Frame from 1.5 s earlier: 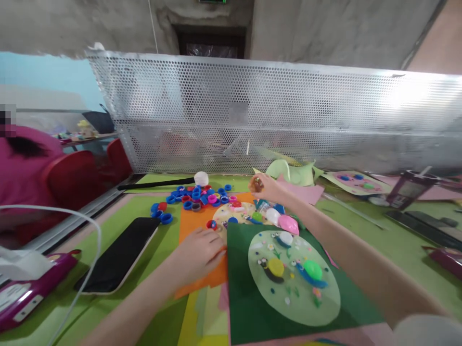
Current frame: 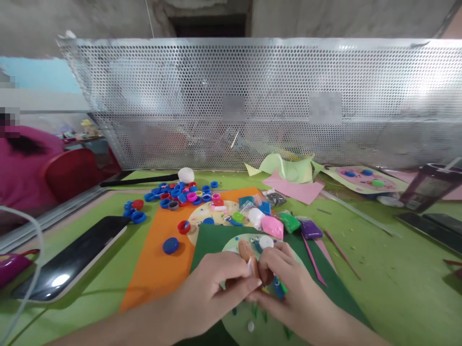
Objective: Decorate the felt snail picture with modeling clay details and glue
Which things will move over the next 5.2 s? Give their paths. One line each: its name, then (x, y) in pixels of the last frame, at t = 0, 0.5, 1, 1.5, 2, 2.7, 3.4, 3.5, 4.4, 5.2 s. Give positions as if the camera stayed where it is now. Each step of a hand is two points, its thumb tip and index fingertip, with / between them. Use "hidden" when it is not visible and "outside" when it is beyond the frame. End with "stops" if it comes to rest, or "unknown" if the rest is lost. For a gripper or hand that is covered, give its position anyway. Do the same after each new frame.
clear bag of orange-brown clay: (250, 259) (249, 256) (257, 268) (251, 255) (244, 264) (262, 277) (263, 271) (264, 271) (260, 272) (261, 266)
left hand: (252, 275)/(238, 298) (254, 271)/(232, 289) (252, 278)/(228, 295) (254, 283)/(234, 304) (267, 292)/(237, 313) (249, 283)/(234, 315) (235, 262)/(225, 272) (239, 273)/(242, 260) (240, 270)/(234, 209) (240, 267)/(229, 206)
right hand: (247, 287)/(270, 289) (263, 274)/(265, 294) (285, 252)/(290, 273) (269, 287)/(268, 305) (261, 291)/(277, 317) (282, 273)/(303, 292) (262, 288)/(254, 256) (263, 285)/(255, 253) (269, 280)/(251, 254) (267, 273)/(253, 252)

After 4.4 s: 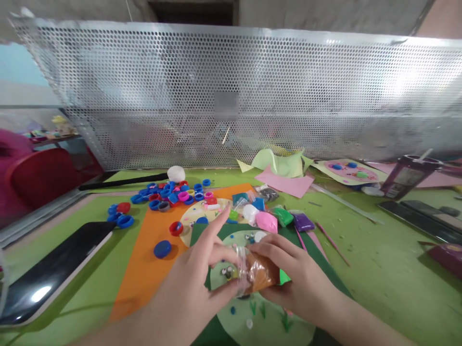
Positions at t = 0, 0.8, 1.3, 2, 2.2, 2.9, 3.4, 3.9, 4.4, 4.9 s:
clear bag of orange-brown clay: (256, 270) (258, 264) (256, 265) (258, 260) (258, 259) (255, 264) (259, 258) (258, 260) (267, 249) (260, 257)
left hand: (236, 270)/(228, 208) (236, 267)/(222, 206) (235, 274)/(232, 215) (234, 261)/(223, 210) (238, 262)/(228, 219) (251, 295)/(240, 224) (234, 254)/(229, 205) (244, 271)/(232, 214) (233, 254)/(231, 208) (235, 266)/(233, 205)
right hand: (265, 277)/(247, 253) (263, 270)/(249, 251) (266, 270)/(251, 255) (265, 267)/(251, 248) (269, 268)/(253, 249) (272, 273)/(251, 254) (263, 273)/(252, 253) (263, 271)/(253, 255) (277, 258)/(262, 242) (265, 268)/(256, 253)

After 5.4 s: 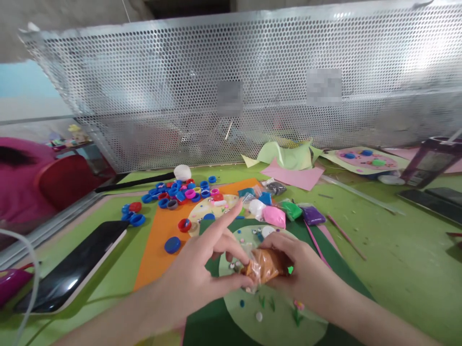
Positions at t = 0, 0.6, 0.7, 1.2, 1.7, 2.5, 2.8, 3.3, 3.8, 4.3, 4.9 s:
clear bag of orange-brown clay: (266, 265) (267, 264) (267, 264) (265, 262) (266, 262) (265, 255) (266, 254) (268, 253) (268, 252) (266, 255) (265, 261)
small piece of orange-brown clay: (246, 270) (244, 266) (244, 265) (240, 266) (239, 263) (227, 236) (228, 227) (210, 238) (212, 223) (213, 240) (235, 273)
left hand: (253, 277)/(240, 201) (241, 275)/(243, 207) (241, 275)/(242, 206) (242, 274)/(246, 212) (237, 269)/(244, 211) (221, 237)/(230, 197) (224, 239)/(228, 196) (215, 221)/(231, 217) (206, 206)/(219, 209) (227, 230)/(221, 252) (227, 275)/(246, 261)
right hand: (267, 277)/(261, 264) (266, 280)/(263, 263) (265, 279)/(263, 264) (266, 276)/(261, 262) (272, 273)/(262, 260) (268, 267)/(262, 257) (266, 264)/(262, 252) (267, 262)/(261, 249) (269, 265)/(262, 248) (270, 266)/(262, 254) (273, 272)/(261, 259)

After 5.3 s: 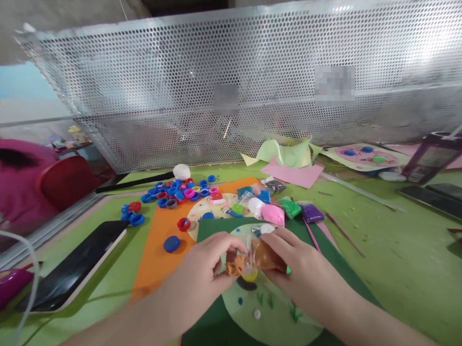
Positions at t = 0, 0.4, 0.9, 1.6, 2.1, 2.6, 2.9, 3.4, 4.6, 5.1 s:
clear bag of orange-brown clay: (263, 256) (263, 261) (278, 220) (280, 261) (269, 275) (278, 306) (285, 323) (306, 218) (318, 232) (318, 232)
small piece of orange-brown clay: (235, 264) (236, 270) (221, 219) (224, 242) hidden hidden hidden (232, 245) hidden hidden
left hand: (229, 272)/(243, 258) (229, 277)/(243, 271) (228, 220)/(219, 226) (238, 241)/(235, 251) (246, 258)/(222, 281) (258, 279)/(233, 298) (257, 310)/(234, 324) (240, 248)/(239, 259) (226, 232)/(233, 257) (237, 244)/(250, 251)
right hand: (272, 266)/(259, 254) (273, 271)/(257, 259) (274, 228)/(270, 213) (269, 231)/(265, 248) (259, 255)/(240, 259) (259, 266)/(277, 299) (255, 292)/(266, 328) (302, 200)/(309, 217) unknown

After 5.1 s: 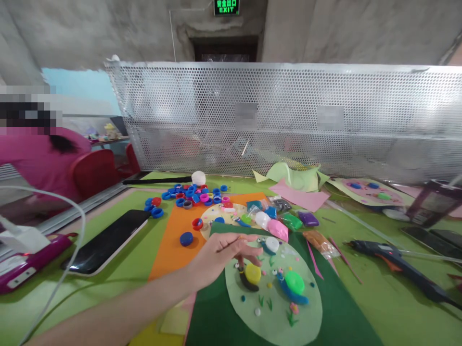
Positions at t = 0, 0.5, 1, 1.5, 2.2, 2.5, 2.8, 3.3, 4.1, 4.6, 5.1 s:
small piece of orange-brown clay: hidden hidden hidden hidden (260, 275) (258, 277) (259, 275) (263, 268) (272, 257) (238, 300) (239, 308)
left hand: (251, 240)/(260, 250) (248, 235)/(257, 234) (261, 265)/(265, 244) (259, 261)/(253, 236) (258, 281)/(256, 236) (255, 288)/(264, 238) (252, 274)/(261, 248) (257, 267)/(272, 254) (248, 278)/(260, 242) (219, 284)/(242, 254) (218, 288)/(241, 255)

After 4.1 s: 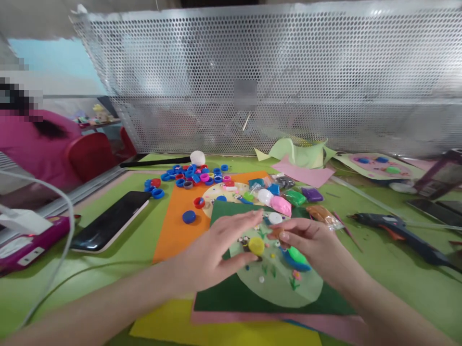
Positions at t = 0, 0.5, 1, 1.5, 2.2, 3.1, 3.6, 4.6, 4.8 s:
small piece of orange-brown clay: (276, 232) (242, 270) (243, 277) (246, 282) (247, 278) (250, 280) (256, 287) (248, 282) (250, 284)
left hand: (252, 252)/(264, 217) (223, 257)/(245, 230) (222, 260)/(244, 230) (222, 263)/(243, 230) (225, 261)/(244, 229) (225, 280)/(249, 249) stops
right hand: (276, 239)/(273, 237) (249, 274)/(237, 271) (255, 283)/(241, 257) (265, 300)/(245, 267) (259, 275)/(253, 255) (264, 277)/(260, 261) (279, 297)/(269, 274) (269, 292)/(252, 278) (272, 295)/(256, 281)

